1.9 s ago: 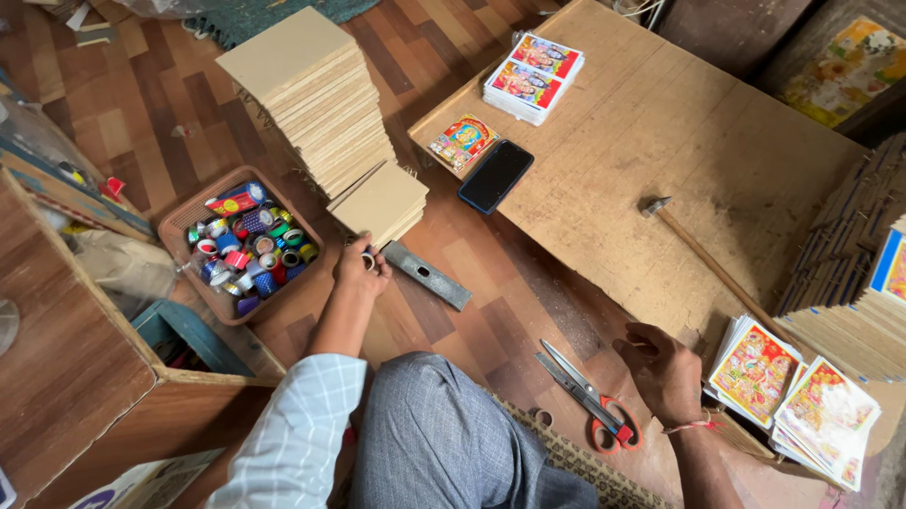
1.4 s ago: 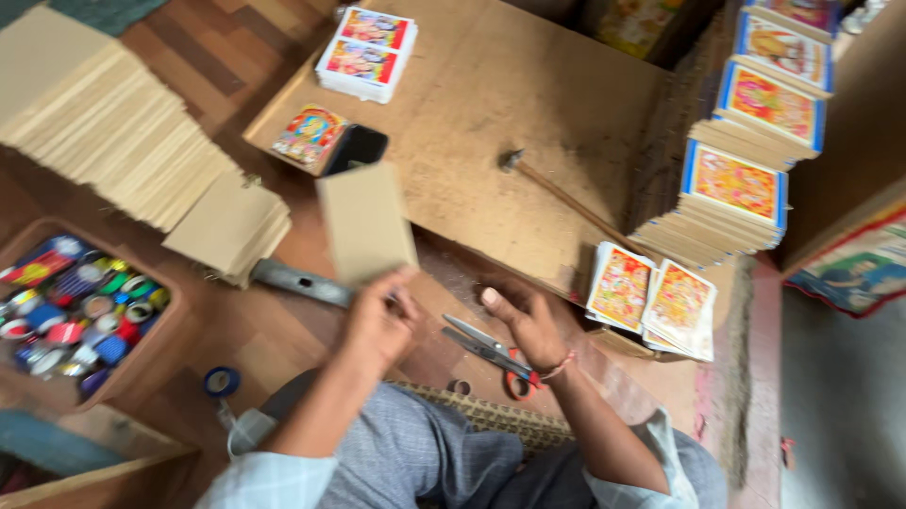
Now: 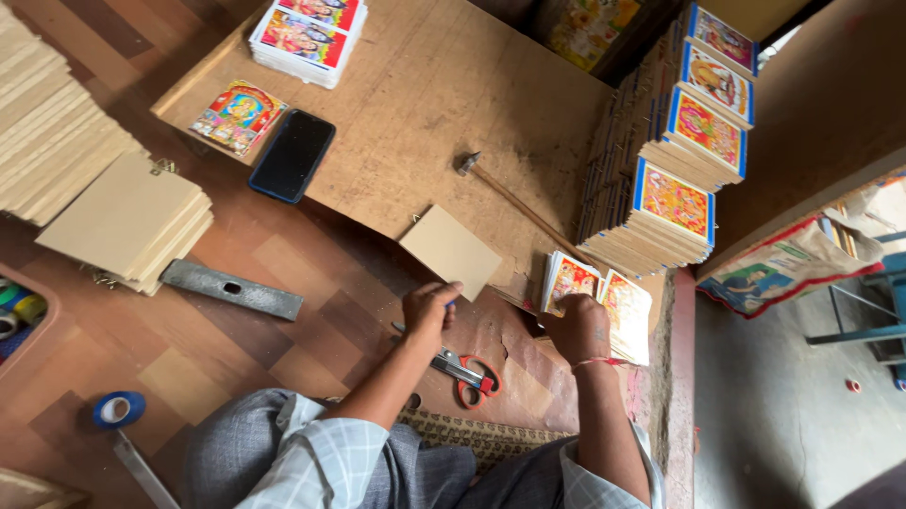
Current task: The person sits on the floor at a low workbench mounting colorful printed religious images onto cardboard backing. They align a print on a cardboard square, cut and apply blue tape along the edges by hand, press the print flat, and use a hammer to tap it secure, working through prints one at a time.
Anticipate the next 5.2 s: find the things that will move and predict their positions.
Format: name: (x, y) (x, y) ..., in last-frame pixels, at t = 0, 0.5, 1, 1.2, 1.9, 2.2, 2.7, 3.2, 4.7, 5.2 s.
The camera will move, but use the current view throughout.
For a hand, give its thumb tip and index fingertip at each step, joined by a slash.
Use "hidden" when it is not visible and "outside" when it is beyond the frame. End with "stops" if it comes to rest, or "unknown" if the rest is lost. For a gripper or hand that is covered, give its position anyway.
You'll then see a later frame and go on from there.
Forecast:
colorful religious print: (624, 311) (629, 310) (561, 234) (487, 239) (456, 241) (452, 247) (449, 250) stops
left hand: (458, 279)/(455, 289) (453, 279)/(449, 290) (453, 279)/(445, 287) (442, 274)/(438, 282) (437, 261)/(428, 246) (439, 269)/(427, 248) (429, 264)/(416, 257) (428, 259)/(422, 265) stops
right hand: (543, 314)/(558, 308) (568, 303)/(570, 311) (588, 276)/(588, 274) (524, 269)/(523, 269) (454, 286)/(451, 282) (480, 269)/(497, 254) (478, 277)/(485, 272) stops

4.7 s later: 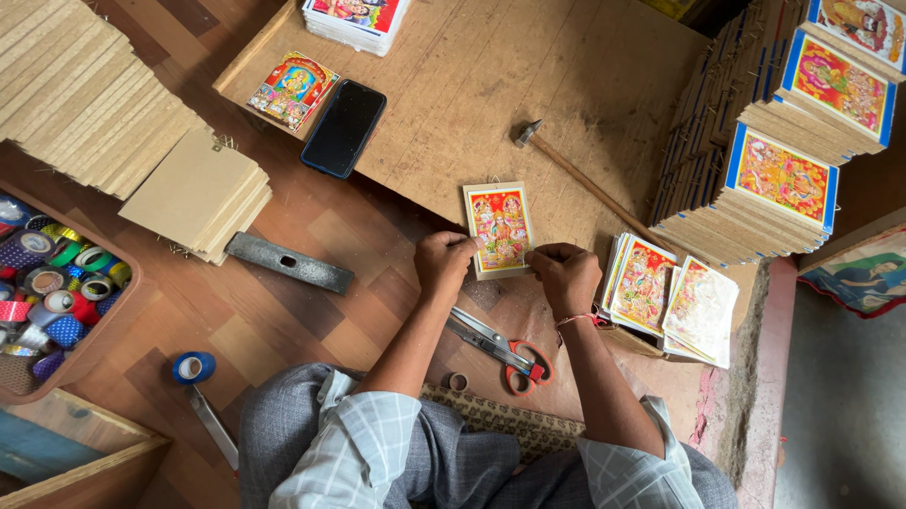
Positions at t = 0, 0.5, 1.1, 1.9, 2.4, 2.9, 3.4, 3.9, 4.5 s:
wooden-handled hammer: (582, 181) (582, 181) (582, 181) (582, 181) (582, 181) (571, 171) (555, 194) (558, 217) (562, 222)
left hand: (479, 239)/(474, 244) (477, 239)/(474, 244) (478, 238)/(473, 244) (479, 239)/(474, 245) (482, 239)/(475, 250) (489, 239)/(483, 254) (491, 238)/(486, 251) (484, 237)/(479, 253) (491, 263)/(488, 272)
right hand: (532, 253)/(536, 254) (531, 254)/(535, 254) (530, 253)/(535, 252) (531, 255)/(540, 250) (533, 251)/(542, 242) (571, 182)/(587, 165) (569, 195)/(568, 187) (564, 241)/(572, 221) (541, 273)/(547, 249)

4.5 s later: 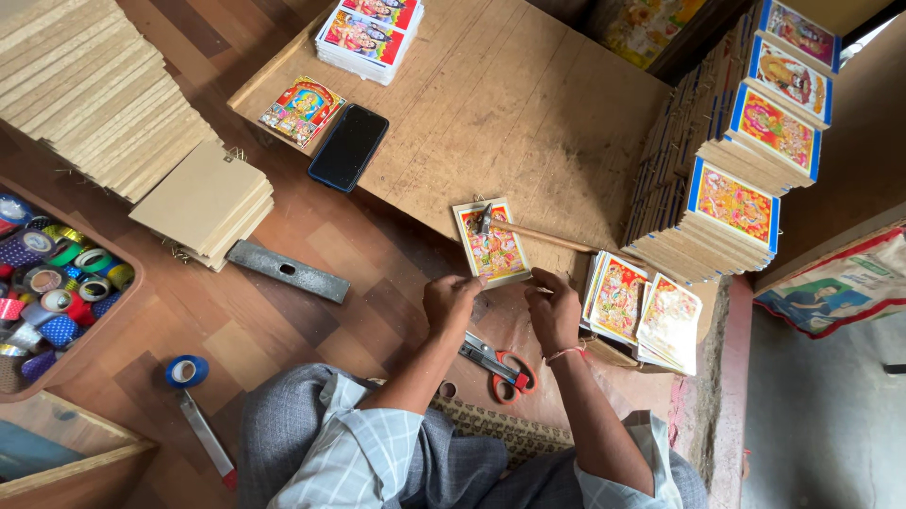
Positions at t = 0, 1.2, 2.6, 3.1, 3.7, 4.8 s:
left hand: (482, 277)/(479, 285) (491, 307)/(492, 256) (489, 308)/(498, 255) (502, 320)/(490, 308) (485, 289)/(458, 304) (479, 286)/(474, 291)
right hand: (528, 286)/(533, 265) (509, 300)/(498, 295) (509, 309)/(497, 297) (511, 308)/(505, 309) (532, 270)/(536, 267) (530, 271)/(532, 272)

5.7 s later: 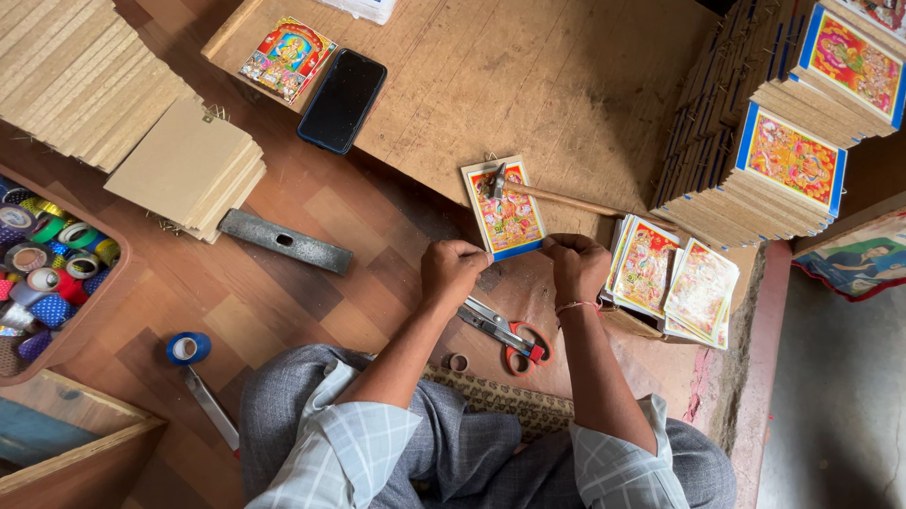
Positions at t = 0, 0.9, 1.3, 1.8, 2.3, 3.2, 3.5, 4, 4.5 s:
blue and red utility knife: (500, 332) (500, 332) (500, 332) (483, 324) (523, 295) (516, 284) (507, 291) (509, 337) (509, 337)
left hand: (489, 255)/(486, 258) (491, 256)/(491, 261) (493, 255)/(494, 260) (497, 249)/(497, 255) (495, 251)/(496, 254) (493, 250)/(495, 251) (490, 249)/(495, 248) (483, 227)/(475, 254) (481, 226)/(480, 243)
right hand: (549, 240)/(551, 234) (541, 238)/(554, 237) (525, 241)/(549, 239) (489, 307)/(499, 295) (522, 304)/(523, 282) (518, 307)/(511, 269) (517, 321)/(505, 285) (511, 270)/(549, 244) (493, 251)/(554, 213)

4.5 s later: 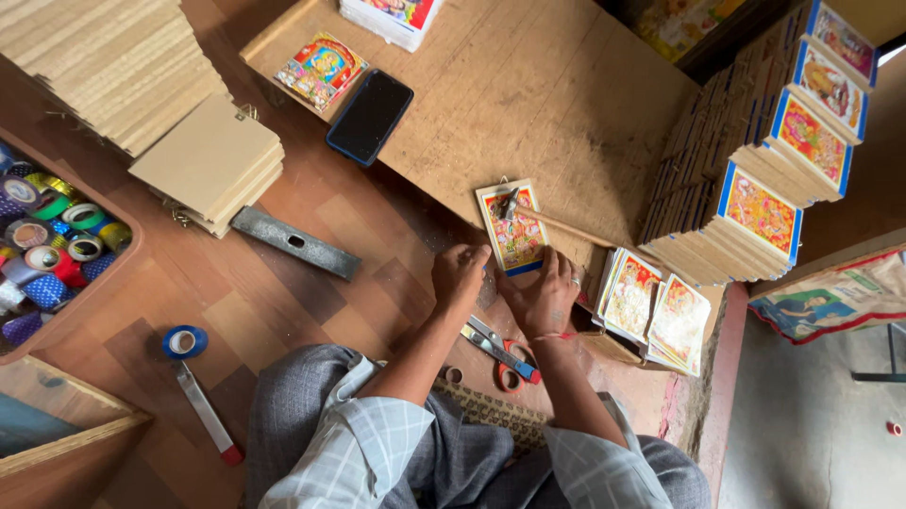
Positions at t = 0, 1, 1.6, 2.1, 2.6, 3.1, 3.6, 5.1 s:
cardboard backing square: (512, 228) (505, 210) (526, 214) (517, 222) stops
colorful religious print: (514, 228) (505, 210) (526, 214) (517, 222) stops
left hand: (487, 247)/(483, 263) (453, 221)/(452, 233) (504, 230)/(482, 213) (519, 282)/(521, 250) (532, 294)/(530, 251) (520, 280)/(499, 295) (506, 267)/(487, 277) (501, 269)/(496, 273)
right hand: (496, 272)/(555, 242) (481, 243)/(524, 193) (527, 266)/(544, 233) (567, 270)/(560, 259) (540, 287)/(534, 285) (548, 269)/(547, 266) (554, 257)/(556, 258) (553, 256)/(555, 252)

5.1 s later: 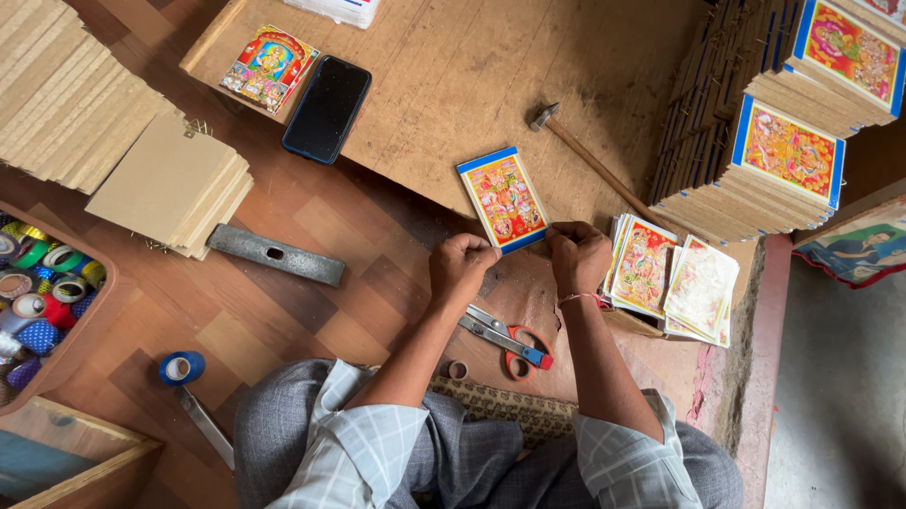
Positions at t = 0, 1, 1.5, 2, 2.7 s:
blue and red utility knife: (507, 342) (507, 342) (516, 346) (528, 350) (518, 318)
left hand: (496, 251)/(491, 255) (494, 246)/(495, 254) (497, 238)/(494, 207) stops
right hand: (552, 229)/(555, 223) (535, 256)/(542, 252) (481, 331)/(481, 324) (520, 294)/(526, 263) (509, 290)/(500, 255)

